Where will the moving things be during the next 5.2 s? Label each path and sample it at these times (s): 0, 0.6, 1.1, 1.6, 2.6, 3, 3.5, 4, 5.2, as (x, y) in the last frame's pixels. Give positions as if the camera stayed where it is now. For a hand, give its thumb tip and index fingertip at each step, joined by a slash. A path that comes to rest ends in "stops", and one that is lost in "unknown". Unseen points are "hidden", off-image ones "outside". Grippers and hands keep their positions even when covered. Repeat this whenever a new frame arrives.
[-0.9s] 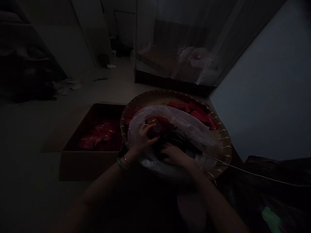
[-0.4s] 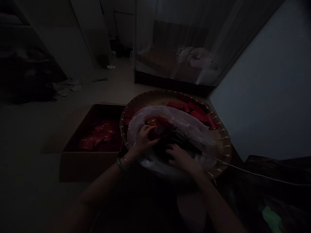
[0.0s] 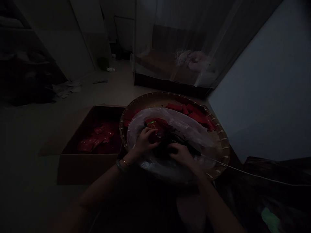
red foil pouch: (155, 136) (159, 139) (160, 139) (159, 139) (157, 140) (162, 144) (163, 142) (165, 143) (172, 150)
left hand: (159, 142)/(158, 130) (161, 146)/(162, 134) (161, 147)/(162, 135) (160, 147)/(161, 135) (162, 148)/(162, 132) (162, 154)/(162, 144) (162, 154)/(162, 146) (161, 156)/(161, 150) (170, 164)/(172, 162)
right hand: (171, 154)/(165, 150) (176, 145)/(177, 138) (171, 141)/(171, 134) (167, 140)/(164, 137) (163, 145)/(161, 142) (171, 141)/(170, 143) (164, 140)/(166, 136) (176, 134)/(173, 138) (184, 148)/(182, 142)

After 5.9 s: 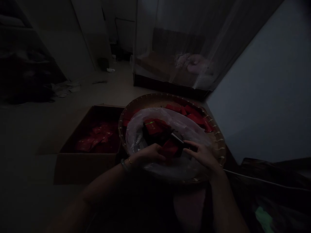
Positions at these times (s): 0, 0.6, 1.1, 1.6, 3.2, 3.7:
red foil pouch: (170, 148) (165, 140) (167, 148) (139, 122) hidden hidden
red foil pouch: hidden hidden hidden hidden (156, 126) (158, 133)
black corded heat sealer: (186, 145) (191, 146) (186, 148) (182, 150) (182, 152) (186, 156)
left hand: (167, 162)/(169, 160) (164, 153)/(164, 152) (163, 160)/(165, 158) (154, 132)/(154, 129) (152, 131)/(153, 130) (158, 135)/(159, 136)
right hand: (184, 148)/(182, 142) (189, 150)/(187, 144) (172, 137)/(172, 138) (176, 137)/(172, 138) (177, 155)/(175, 145) (162, 141)/(159, 135)

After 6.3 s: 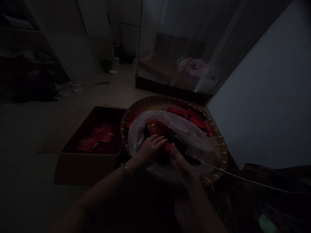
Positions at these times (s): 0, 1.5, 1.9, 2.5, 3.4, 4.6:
red foil pouch: (166, 146) hidden (150, 134) (155, 140) (158, 141) (158, 141)

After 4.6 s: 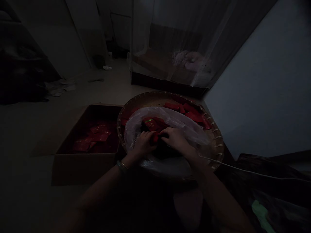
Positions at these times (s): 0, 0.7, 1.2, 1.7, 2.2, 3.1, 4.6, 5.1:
red foil pouch: (155, 137) (154, 137) (154, 137) (157, 136) (154, 137) (152, 138) (159, 137) (165, 141)
left hand: (155, 144)/(157, 133) (155, 145)/(156, 133) (155, 143)/(155, 133) (154, 143)/(155, 132) (155, 143)/(155, 133) (156, 144)/(155, 134) (158, 146)/(158, 133) (160, 152)/(163, 137)
right hand: (163, 138)/(158, 136) (160, 137)/(154, 134) (163, 132)/(159, 132) (167, 132)/(163, 129) (161, 136)/(159, 133) (153, 137)/(150, 135) (166, 134)/(166, 137) (175, 135)/(176, 137)

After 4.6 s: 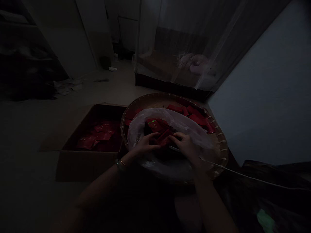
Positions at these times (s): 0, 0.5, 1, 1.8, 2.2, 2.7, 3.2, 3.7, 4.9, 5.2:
red foil pouch: (162, 138) (168, 142) (163, 147) (163, 139) (163, 140) (170, 146) (171, 150) (169, 148) (170, 144) (170, 150)
black corded heat sealer: (184, 152) hidden hidden (185, 152) (189, 145) (190, 143) (188, 143) (186, 142) hidden hidden
left hand: (160, 147)/(161, 134) (162, 153)/(165, 138) (164, 155)/(165, 151) (161, 153)/(163, 147) (161, 153)/(163, 148) (168, 159)/(170, 153) (166, 161)/(169, 157) (166, 159)/(169, 155) (165, 155)/(167, 151) (165, 159)/(168, 157)
right hand: (169, 136)/(169, 138) (178, 136)/(179, 139) (162, 137)/(166, 144) (177, 158)/(175, 146) (180, 149)/(180, 140) (179, 145)/(179, 137) (178, 142)/(176, 138) (178, 143)/(178, 137) (182, 136)/(177, 133) (173, 136)/(175, 143)

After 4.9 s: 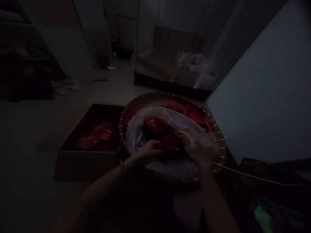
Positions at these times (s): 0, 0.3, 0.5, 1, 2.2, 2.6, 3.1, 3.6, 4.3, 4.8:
red foil pouch: hidden hidden hidden (152, 125) (155, 126) (161, 130) (162, 132) (160, 130) (161, 135) (154, 133)
left hand: (164, 154)/(166, 150) (164, 159)/(167, 156) (164, 151)/(165, 147) (154, 131)/(153, 129) (150, 129)/(150, 122) (156, 133)/(157, 133) (158, 136)/(159, 136) (154, 131)/(153, 130) (159, 141)/(164, 131) (155, 137)/(157, 128)
right hand: (180, 135)/(175, 133) (171, 135)/(173, 142) (184, 128)/(175, 131) (153, 129)/(155, 124) (163, 126)/(160, 124) (168, 126)/(168, 119) (167, 130)/(165, 127) (162, 134)/(161, 131) (163, 135)/(158, 135) (166, 155)/(157, 144)

